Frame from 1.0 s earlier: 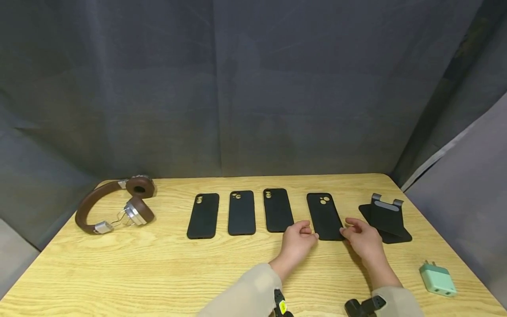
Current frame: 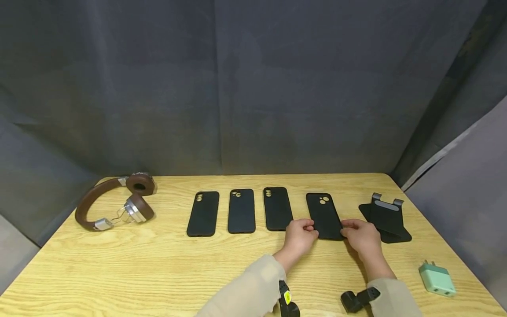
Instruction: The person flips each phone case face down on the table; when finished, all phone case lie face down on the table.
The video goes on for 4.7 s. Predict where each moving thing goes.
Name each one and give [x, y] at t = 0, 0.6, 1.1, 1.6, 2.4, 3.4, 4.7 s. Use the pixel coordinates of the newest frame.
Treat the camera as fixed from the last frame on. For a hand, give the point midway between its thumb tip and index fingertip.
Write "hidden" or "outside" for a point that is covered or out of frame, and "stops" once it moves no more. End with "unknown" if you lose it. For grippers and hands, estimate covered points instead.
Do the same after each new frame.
black phone case: [325, 217] [321, 212] [311, 210] [306, 210] [309, 210] [310, 211] [317, 204]
left hand: [322, 225] [320, 216] [316, 208] [312, 208] [317, 210] [319, 209] [317, 216]
right hand: [348, 225] [344, 223] [329, 225] [321, 227] [320, 227] [319, 218] [328, 211]

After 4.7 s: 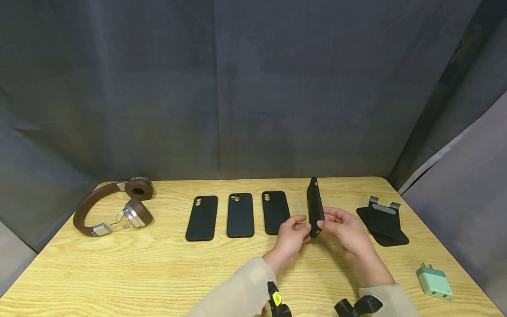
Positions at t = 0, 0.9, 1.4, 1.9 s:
black phone case: [315, 207] [318, 203] [317, 213] [318, 220]
left hand: [315, 219] [315, 218] [316, 225] [317, 231]
right hand: [326, 214] [341, 213] [341, 225] [339, 233]

